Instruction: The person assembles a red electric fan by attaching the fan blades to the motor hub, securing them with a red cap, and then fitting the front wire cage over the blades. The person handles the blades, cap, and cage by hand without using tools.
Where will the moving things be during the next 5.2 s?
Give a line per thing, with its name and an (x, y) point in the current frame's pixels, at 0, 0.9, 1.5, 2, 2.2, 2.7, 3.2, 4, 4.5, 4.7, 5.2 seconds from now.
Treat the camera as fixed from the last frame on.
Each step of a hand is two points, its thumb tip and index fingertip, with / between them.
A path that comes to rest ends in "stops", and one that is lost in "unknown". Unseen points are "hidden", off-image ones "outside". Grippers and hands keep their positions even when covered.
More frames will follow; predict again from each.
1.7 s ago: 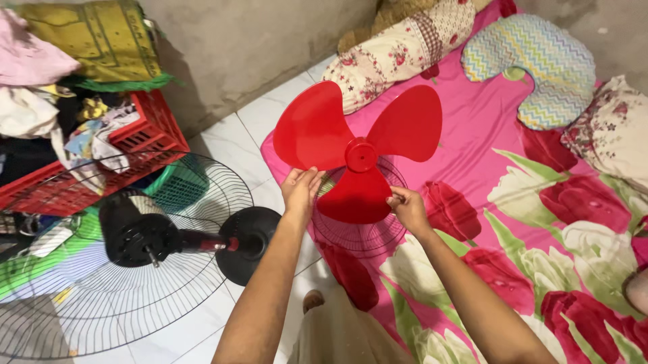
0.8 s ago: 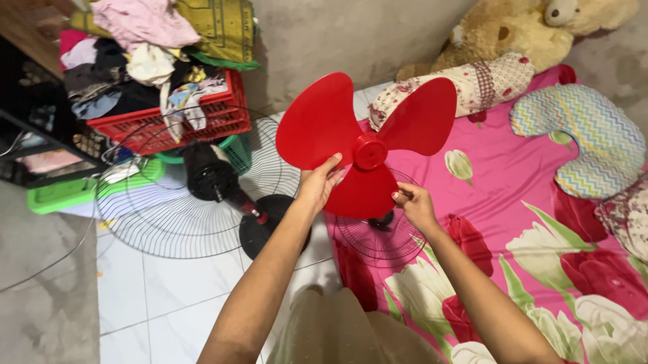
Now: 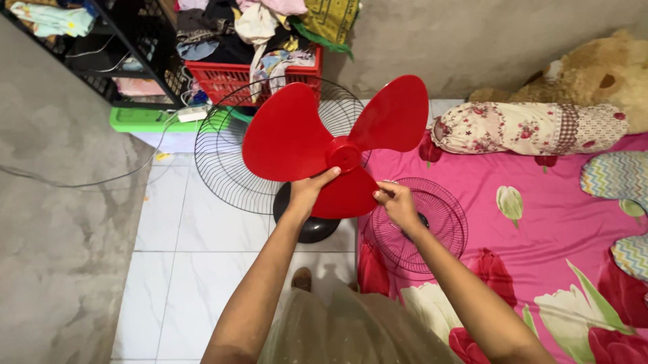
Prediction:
red three-blade fan propeller: (344, 155) (294, 179) (289, 179) (293, 180) (294, 180) (295, 178) (291, 175) (295, 187) stops
left hand: (337, 170)/(329, 158) (287, 191)/(282, 183) (279, 190)/(276, 183) (282, 191)/(280, 184) (283, 190)/(281, 183) (282, 188)/(280, 181) (280, 185)/(278, 177) (283, 198)/(280, 189) (283, 196)/(278, 185) stops
right hand: (375, 194)/(371, 185) (312, 193)/(315, 178) (300, 189)/(308, 181) (305, 192)/(309, 184) (303, 191)/(307, 183) (304, 189)/(307, 182) (302, 187)/(304, 181) (305, 199)/(307, 191) (299, 195)/(301, 191) (303, 200)/(319, 198) (292, 199)/(297, 180)

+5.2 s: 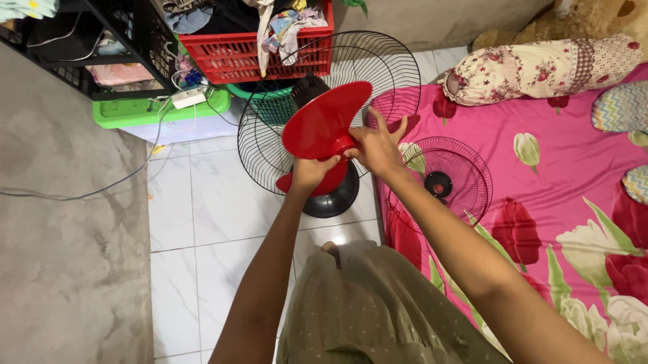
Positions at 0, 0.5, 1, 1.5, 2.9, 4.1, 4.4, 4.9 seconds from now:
red three-blade fan propeller: (342, 145) (340, 148) (340, 152) (346, 178) (342, 164) (327, 139) stops
black stand fan with rear wire cage: (322, 104) (322, 104) (323, 116) (325, 135) (314, 128) (311, 107) stops
left hand: (339, 157)/(330, 141) (290, 112)/(296, 104) (285, 77)/(296, 52) (300, 118)/(315, 94) (286, 108)/(297, 88) (302, 145)/(297, 131) (327, 152)/(310, 140) (332, 152)/(321, 129)
right hand: (346, 157)/(349, 135) (346, 155)/(349, 138) (344, 157)/(347, 141) (359, 185)/(358, 165) (347, 174)/(355, 154) (336, 141)/(339, 123) stops

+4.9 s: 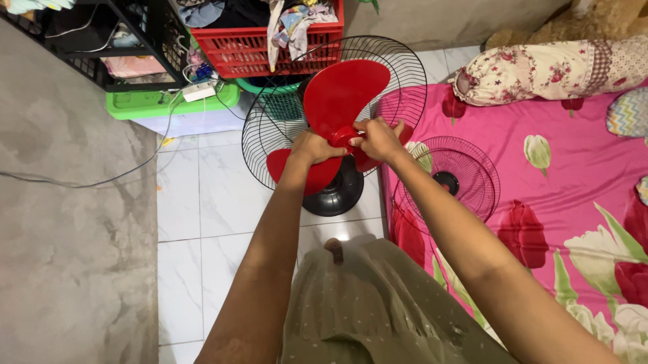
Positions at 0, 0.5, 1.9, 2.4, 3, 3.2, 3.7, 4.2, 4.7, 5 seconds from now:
left hand: (346, 155)/(336, 131) (345, 155)/(333, 132) (338, 158)/(332, 133) (332, 154)/(324, 131) (322, 73)/(323, 23) (310, 66)/(323, 43) (308, 67)/(325, 46) (307, 68)/(326, 47) (308, 67)/(327, 50) (312, 56)/(326, 47)
right hand: (351, 142)/(354, 127) (349, 143)/(354, 128) (347, 147)/(353, 130) (349, 146)/(354, 136) (346, 146)/(365, 134) (339, 154)/(358, 136) (340, 149)/(355, 136) (340, 149)/(355, 135) (340, 148)/(355, 133) (339, 148)/(355, 129)

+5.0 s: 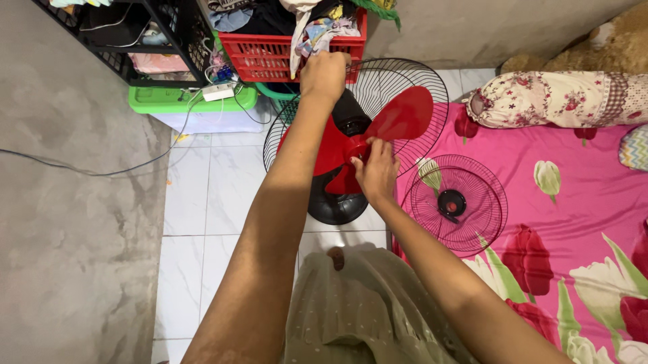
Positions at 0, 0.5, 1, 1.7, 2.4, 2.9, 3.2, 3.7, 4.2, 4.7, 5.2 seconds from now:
left hand: (335, 68)/(349, 60) (332, 77)/(349, 63) (332, 80)/(347, 65) (331, 80)/(347, 67) (370, 66)/(343, 66) (368, 61)/(341, 72) (358, 56)/(339, 64) (307, 73)/(314, 79) (313, 79)/(311, 92) (317, 76)/(314, 86) (314, 70)/(315, 77)
right hand: (353, 159)/(370, 141) (351, 166)/(356, 142) (349, 167)/(354, 142) (345, 159)/(366, 138) (359, 139)/(369, 141) (377, 141)/(367, 148) (380, 150)/(362, 155) (352, 167)/(357, 139) (348, 158)/(368, 158) (365, 138)/(354, 163) (361, 139)/(357, 157)

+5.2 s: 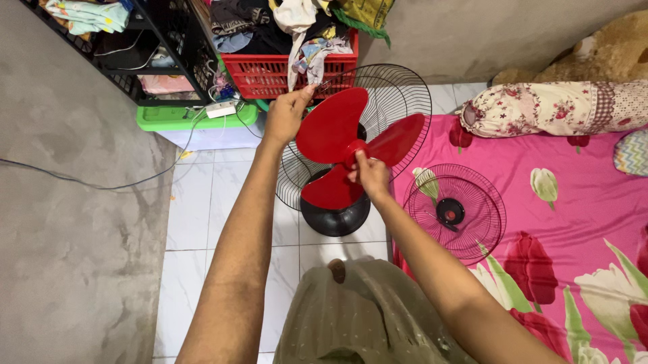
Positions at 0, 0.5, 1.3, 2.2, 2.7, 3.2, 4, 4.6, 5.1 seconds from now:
left hand: (311, 86)/(313, 93) (315, 89)/(316, 90) (312, 87)/(308, 106) (312, 86)/(307, 107) (311, 87)/(312, 94) (310, 87)/(308, 106) (312, 86)/(308, 108) (311, 87)/(310, 102) (312, 89)/(308, 108)
right hand: (358, 150)/(354, 167) (347, 167)/(365, 143) (350, 151)/(371, 150) (366, 161)/(378, 150) (347, 167)/(363, 143) (353, 149)/(368, 152) (354, 158)/(371, 145) (347, 155)/(372, 152) (373, 148)/(354, 174)

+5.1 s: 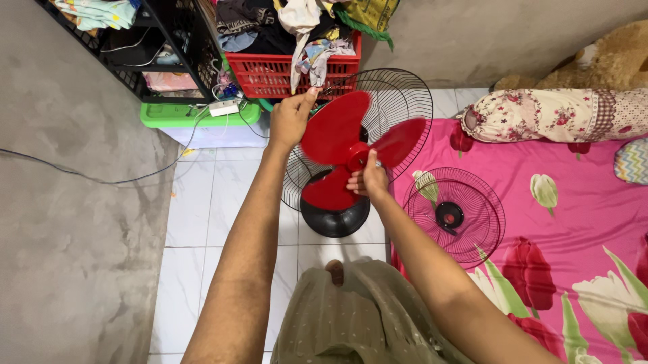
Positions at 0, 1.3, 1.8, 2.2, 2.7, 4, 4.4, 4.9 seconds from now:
red three-blade fan propeller: (357, 156) (360, 157) (357, 155) (354, 155) (340, 182) stops
black stand fan with rear wire cage: (347, 126) (349, 127) (346, 124) (335, 125) (325, 147) stops
left hand: (314, 90)/(310, 109) (316, 91)/(315, 104) (313, 86)/(312, 98) (307, 86)/(311, 88) (298, 101)/(289, 74) (436, 269)/(437, 255) (438, 275)/(439, 265) (433, 271)/(435, 270)
right hand: (374, 150)/(355, 175) (375, 158)/(361, 176) (374, 162)/(362, 169) (368, 169)/(363, 164) (377, 185)/(367, 185) (471, 293)/(473, 284) (473, 296)/(478, 289) (461, 287)/(475, 282)

